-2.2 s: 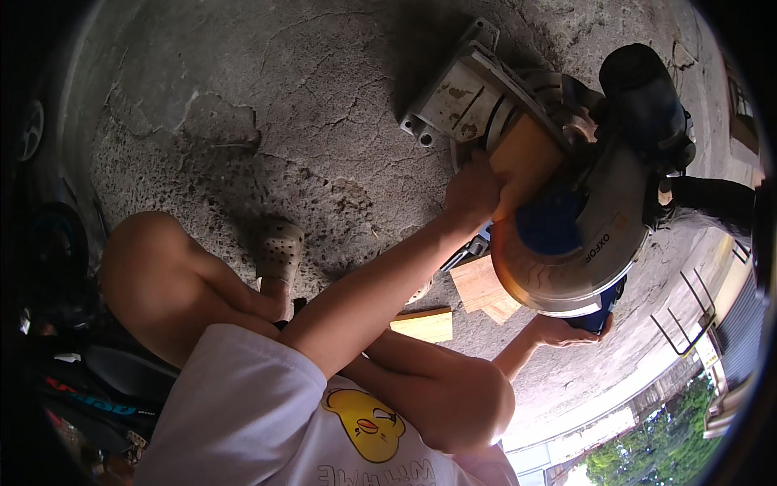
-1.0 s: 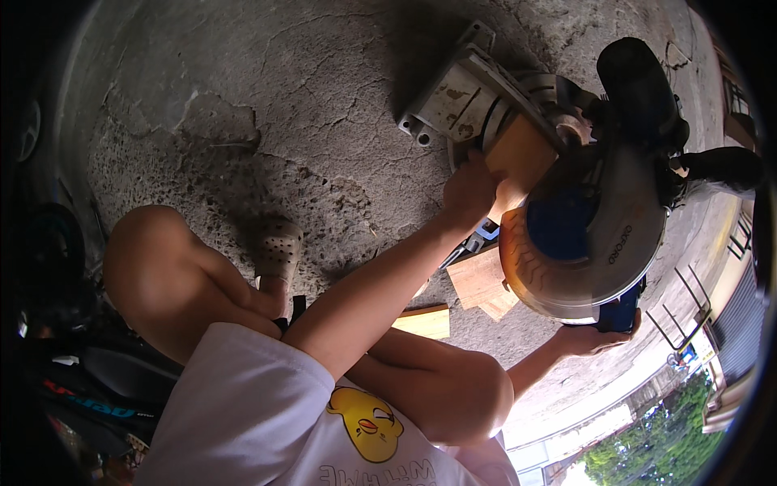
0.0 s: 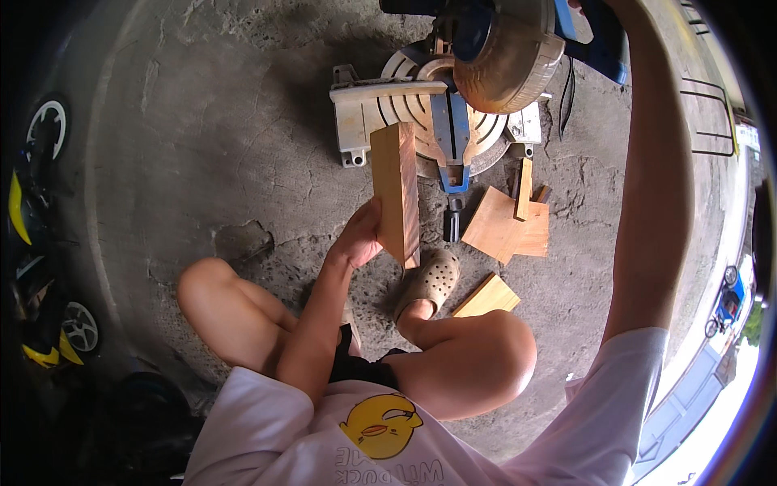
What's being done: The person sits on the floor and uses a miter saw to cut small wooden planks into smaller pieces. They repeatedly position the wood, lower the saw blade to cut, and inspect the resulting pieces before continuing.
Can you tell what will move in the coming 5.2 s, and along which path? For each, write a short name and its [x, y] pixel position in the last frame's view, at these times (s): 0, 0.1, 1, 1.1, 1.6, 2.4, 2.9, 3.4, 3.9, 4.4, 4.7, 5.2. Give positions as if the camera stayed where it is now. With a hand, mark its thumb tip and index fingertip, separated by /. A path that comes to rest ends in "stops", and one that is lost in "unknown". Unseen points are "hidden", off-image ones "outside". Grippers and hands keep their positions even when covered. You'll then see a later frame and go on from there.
miter saw with blue handle: [474, 67] [464, 63] [463, 91] stops
rough-edged wooden plank: [396, 192] [384, 200] [413, 219] [412, 217] [410, 206] [416, 218] [402, 213] [436, 233] [487, 261] [478, 269] [474, 263] [476, 259]
square wooden plank with pencil lines: [489, 298] [489, 298] [489, 298] [489, 298] [489, 298] [489, 298] [489, 298] [484, 303] [522, 293] [505, 278] [511, 274] [522, 252]
left hand: [373, 199]/[399, 197] [360, 206]/[388, 207] [381, 211]/[409, 211] [381, 208]/[410, 206] [382, 208]/[411, 212] [405, 243]/[407, 214] [395, 224]/[391, 205] [432, 237]/[428, 221] [484, 262]/[483, 245] [472, 269]/[471, 248] [467, 262]/[464, 241] [470, 257]/[465, 239]
right hand: outside outside [442, 211]/[446, 211] [440, 222]/[447, 222] [462, 253]/[462, 251] [414, 283]/[426, 284] [511, 264]/[521, 276] [486, 306]/[494, 318] [533, 266]/[512, 262] [513, 250]/[487, 240] stops

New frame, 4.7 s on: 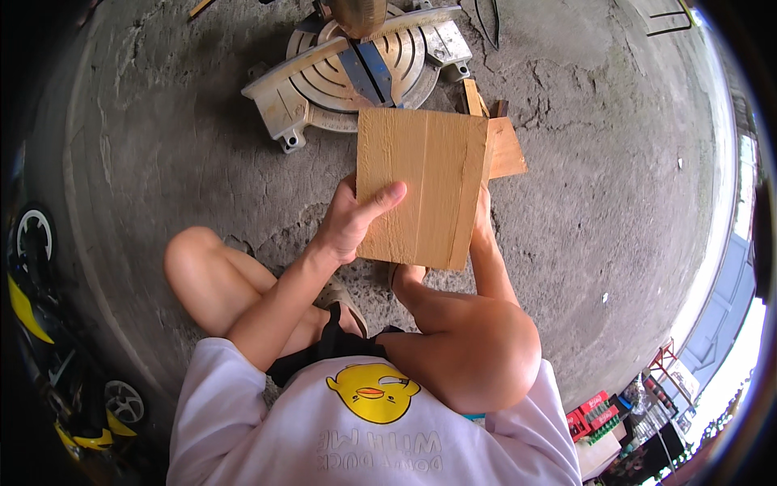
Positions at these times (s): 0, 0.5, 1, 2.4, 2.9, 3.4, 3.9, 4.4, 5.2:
rough-edged wooden plank: [418, 188] [418, 185] [414, 180] [389, 171] [345, 204] hidden hidden hidden hidden
square wooden plank with pencil lines: [478, 194] [484, 168] [472, 189] [484, 237] [474, 238] [474, 238] [474, 238] hidden hidden
left hand: [402, 188]/[404, 172] [403, 181]/[404, 170] [404, 179]/[403, 163] [371, 167]/[378, 160] [324, 172]/[362, 198] unknown
right hand: [470, 165]/[442, 169] [470, 164]/[443, 170] [466, 173]/[442, 169] [509, 250]/[496, 249] [631, 161]/[633, 115] unknown

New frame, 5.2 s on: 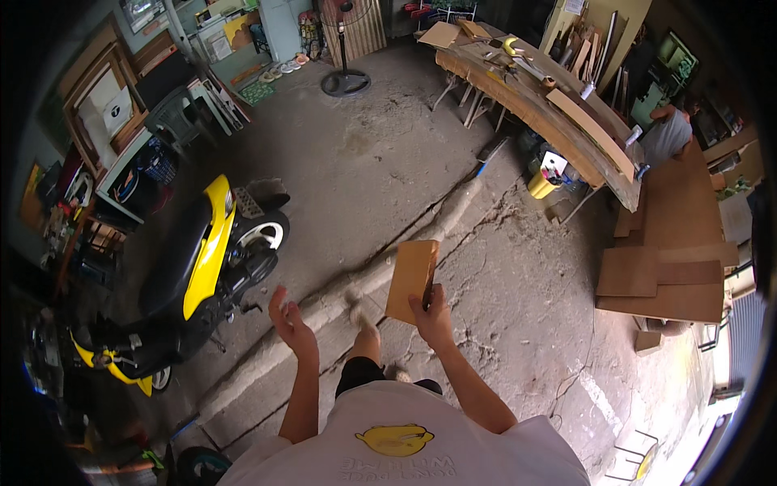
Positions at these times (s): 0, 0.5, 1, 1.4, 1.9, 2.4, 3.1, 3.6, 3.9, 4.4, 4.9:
rough-edged wooden plank: [413, 281] [392, 161] [406, 120] [401, 88] [446, 71] [446, 69] [422, 57] [427, 62] [428, 63] [416, 51] [426, 42]
left hand: [289, 304]/[284, 291] [363, 91]/[352, 79] [395, 89]/[396, 94] [406, 56]/[406, 59] [449, 41]/[450, 44] [451, 41]/[453, 47] [432, 27]/[440, 32] [434, 31]/[440, 38] [437, 31]/[441, 38] [432, 24]/[438, 27] [450, 22]/[449, 26]
right hand: [413, 295]/[422, 289] [387, 143]/[396, 140] [420, 82]/[419, 86] [460, 58]/[458, 61] [514, 70]/[523, 75] [511, 79]/[522, 82] [479, 42]/[494, 45] [476, 43]/[488, 46] [476, 44]/[476, 48] [473, 54]/[470, 58] [465, 57]/[466, 62]

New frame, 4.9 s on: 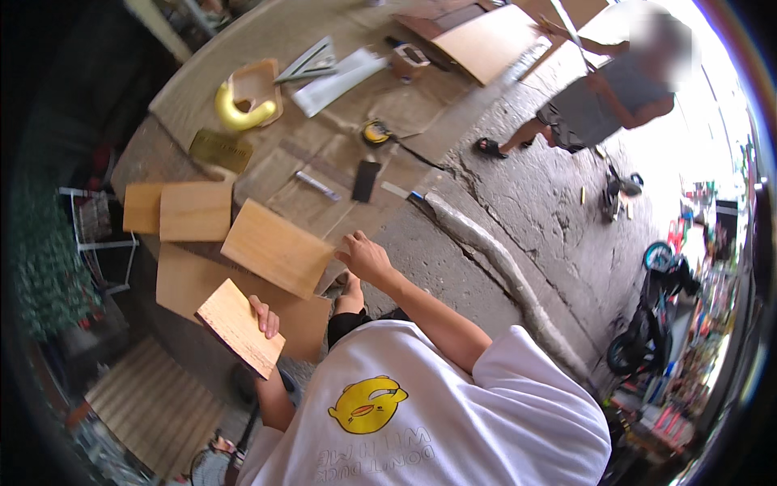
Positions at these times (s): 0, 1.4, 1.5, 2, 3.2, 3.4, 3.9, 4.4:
rough-edged wooden plank: [240, 327] [488, 389] [487, 386] [625, 310] [634, 240] [634, 240] [617, 252] [631, 223]
left hand: [235, 310]/[257, 313] [632, 250]/[626, 257] [637, 254]/[632, 259] [656, 250]/[653, 254] [646, 228]/[643, 231] [640, 234]/[639, 235] [619, 248]/[615, 259] [635, 224]/[626, 222]
right hand: [339, 251]/[349, 248] [532, 381]/[526, 384] [531, 374]/[525, 377] [642, 308]/[639, 309] [652, 226]/[650, 228] [644, 224]/[642, 227] [625, 215]/[629, 213] [625, 214]/[629, 213]

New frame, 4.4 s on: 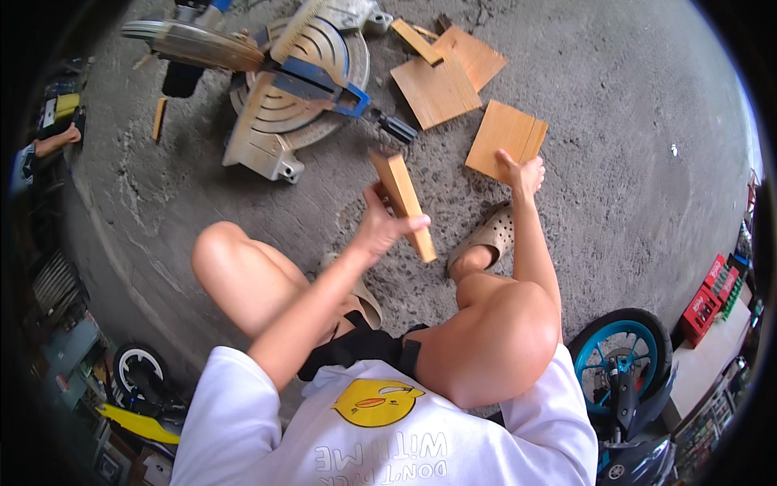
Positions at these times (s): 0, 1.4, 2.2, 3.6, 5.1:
rough-edged wooden plank: [403, 204] [296, 56] [434, 216] [430, 214] [330, 200]
square wooden plank with pencil lines: [506, 142] outside [445, 189] [442, 184] [424, 196]
left hand: [429, 217]/[394, 187] [252, 68]/[245, 39] [412, 219]/[401, 194] [388, 223]/[384, 215] [418, 213]/[406, 185]
right hand: [505, 155]/[541, 160] [439, 117]/[479, 70] [463, 220]/[479, 214] [454, 247]/[455, 245] [442, 202]/[463, 216]

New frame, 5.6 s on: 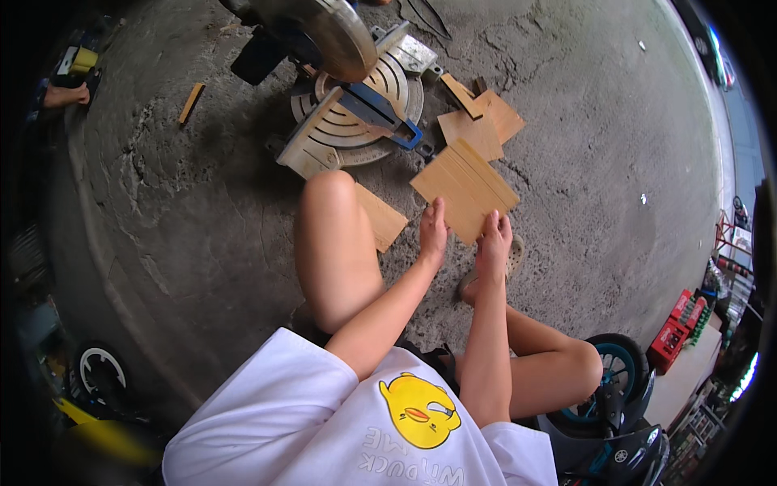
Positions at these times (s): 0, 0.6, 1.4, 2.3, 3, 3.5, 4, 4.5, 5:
miter saw with blue handle: [340, 79] [336, 64] [352, 37] [387, 47] [382, 44] [383, 45] [388, 48] stops
square wooden plank with pencil lines: [465, 191] [370, 133] [363, 123] [363, 120] stops
left hand: [439, 199]/[429, 198] [371, 144]/[341, 152] [397, 149]/[357, 139] [372, 138]/[344, 140] [371, 138]/[344, 140] [371, 138]/[345, 140] [369, 136]/[344, 139] [371, 137]/[341, 135] [380, 143]/[360, 122]
right hand: [495, 211]/[486, 211] outside outside [412, 1]/outside [410, 2]/outside [412, 5]/outside [417, 7]/outside [417, 5]/outside [430, 16]/outside

